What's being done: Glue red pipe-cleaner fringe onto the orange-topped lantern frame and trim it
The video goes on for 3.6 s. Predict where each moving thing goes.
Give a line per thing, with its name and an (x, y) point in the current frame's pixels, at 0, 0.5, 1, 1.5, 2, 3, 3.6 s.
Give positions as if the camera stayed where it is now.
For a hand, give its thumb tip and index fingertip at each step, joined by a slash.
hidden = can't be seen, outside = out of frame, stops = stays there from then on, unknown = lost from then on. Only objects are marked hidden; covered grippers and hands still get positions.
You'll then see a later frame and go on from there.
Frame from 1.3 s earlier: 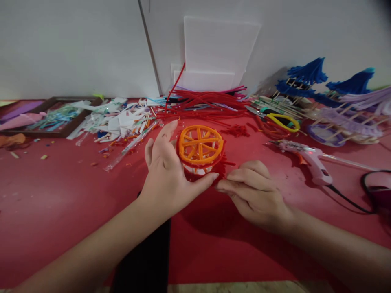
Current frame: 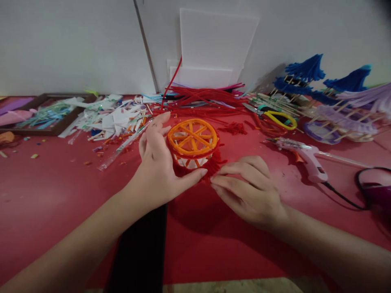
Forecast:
left hand: (204, 175)/(178, 117) (209, 176)/(178, 123) (207, 175)/(179, 127) (207, 176)/(179, 125) (191, 166)/(168, 112) (210, 174)/(175, 123) (211, 173)/(173, 121)
right hand: (216, 185)/(212, 182) (215, 190)/(212, 188) (214, 190)/(213, 191) (218, 186)/(212, 188) (223, 178)/(219, 176) (216, 183)/(211, 182) (219, 181)/(213, 183)

